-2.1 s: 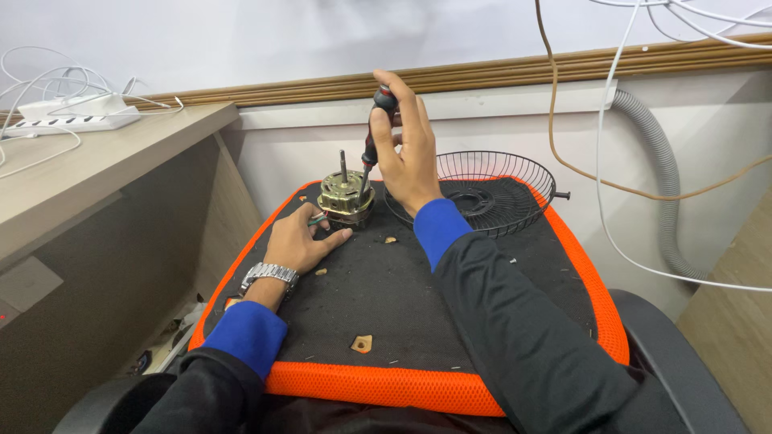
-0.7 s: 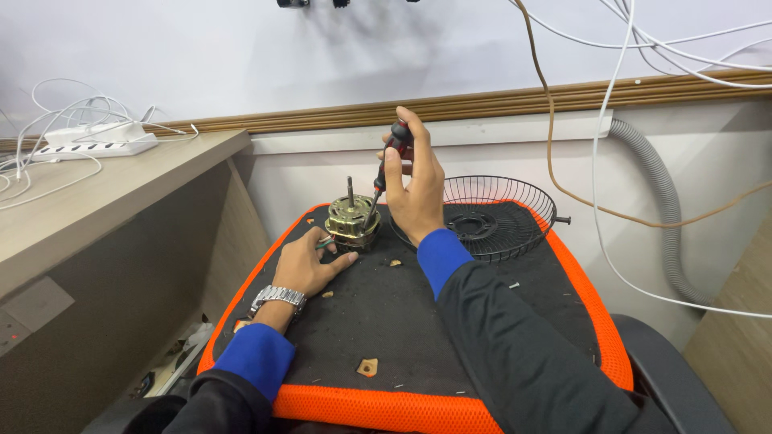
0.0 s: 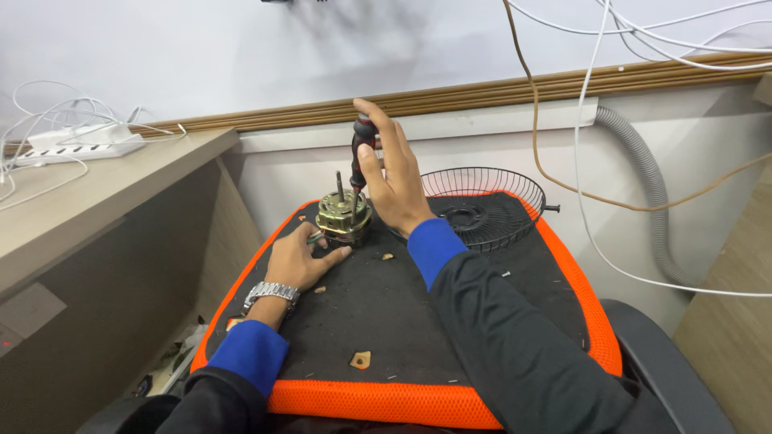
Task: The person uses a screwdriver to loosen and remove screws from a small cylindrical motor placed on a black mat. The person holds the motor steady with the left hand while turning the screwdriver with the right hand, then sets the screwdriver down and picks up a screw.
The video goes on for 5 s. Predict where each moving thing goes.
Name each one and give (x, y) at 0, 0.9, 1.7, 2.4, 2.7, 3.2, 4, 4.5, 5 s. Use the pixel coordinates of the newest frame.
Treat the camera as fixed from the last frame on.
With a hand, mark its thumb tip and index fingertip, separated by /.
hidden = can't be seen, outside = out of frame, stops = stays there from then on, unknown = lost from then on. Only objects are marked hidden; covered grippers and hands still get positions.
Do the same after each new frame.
red and black screwdriver: (359, 163) (361, 163) (367, 163) (372, 165) (366, 167) (374, 164) (373, 169) (356, 170) (345, 173)
left hand: (346, 254)/(319, 242) (348, 257)/(320, 248) (349, 256)/(321, 248) (349, 256)/(320, 248) (349, 256)/(320, 248) (348, 256)/(320, 249) (350, 261)/(308, 208) (346, 256)/(315, 214) (343, 254)/(312, 216)
right hand: (360, 148)/(361, 103) (357, 150)/(362, 107) (359, 150)/(372, 107) (377, 141)/(381, 104) (360, 150)/(368, 111) (377, 141)/(383, 104) (377, 154)/(391, 107) (359, 161)/(365, 111) (340, 166)/(346, 117)

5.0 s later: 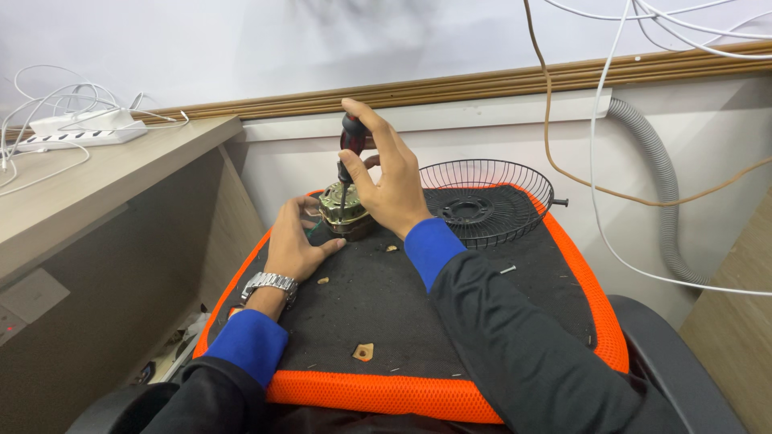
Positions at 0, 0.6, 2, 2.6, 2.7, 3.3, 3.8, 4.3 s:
right hand: (342, 153)/(349, 102) (349, 151)/(356, 100) (347, 144)/(354, 96) (359, 143)/(369, 100) (358, 141)/(360, 95) (346, 147)/(361, 101) (359, 139)/(363, 94) (363, 141)/(370, 95)

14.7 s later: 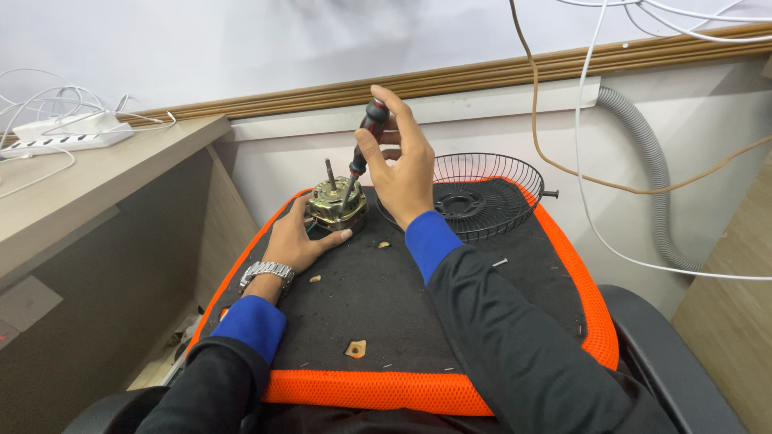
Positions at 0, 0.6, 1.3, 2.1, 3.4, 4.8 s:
right hand: (360, 135)/(376, 93) (359, 134)/(370, 89) (344, 142)/(358, 97) (345, 141)/(361, 96) (332, 132)/(346, 89) (358, 121)/(368, 75)

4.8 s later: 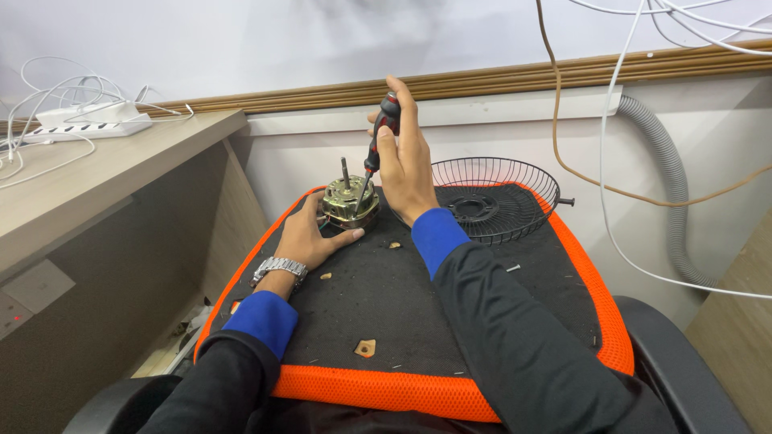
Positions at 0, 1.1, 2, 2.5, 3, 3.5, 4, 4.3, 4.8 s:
red and black screwdriver: (378, 146) (369, 146) (360, 144) (351, 149) (365, 146) stops
right hand: (378, 120)/(390, 75) (362, 125)/(370, 89) (360, 127)/(360, 85) (345, 137)/(343, 90) (360, 122)/(362, 81) (352, 131)/(359, 83) (352, 130)/(364, 84) (338, 141)/(352, 91) (344, 135)/(362, 91)

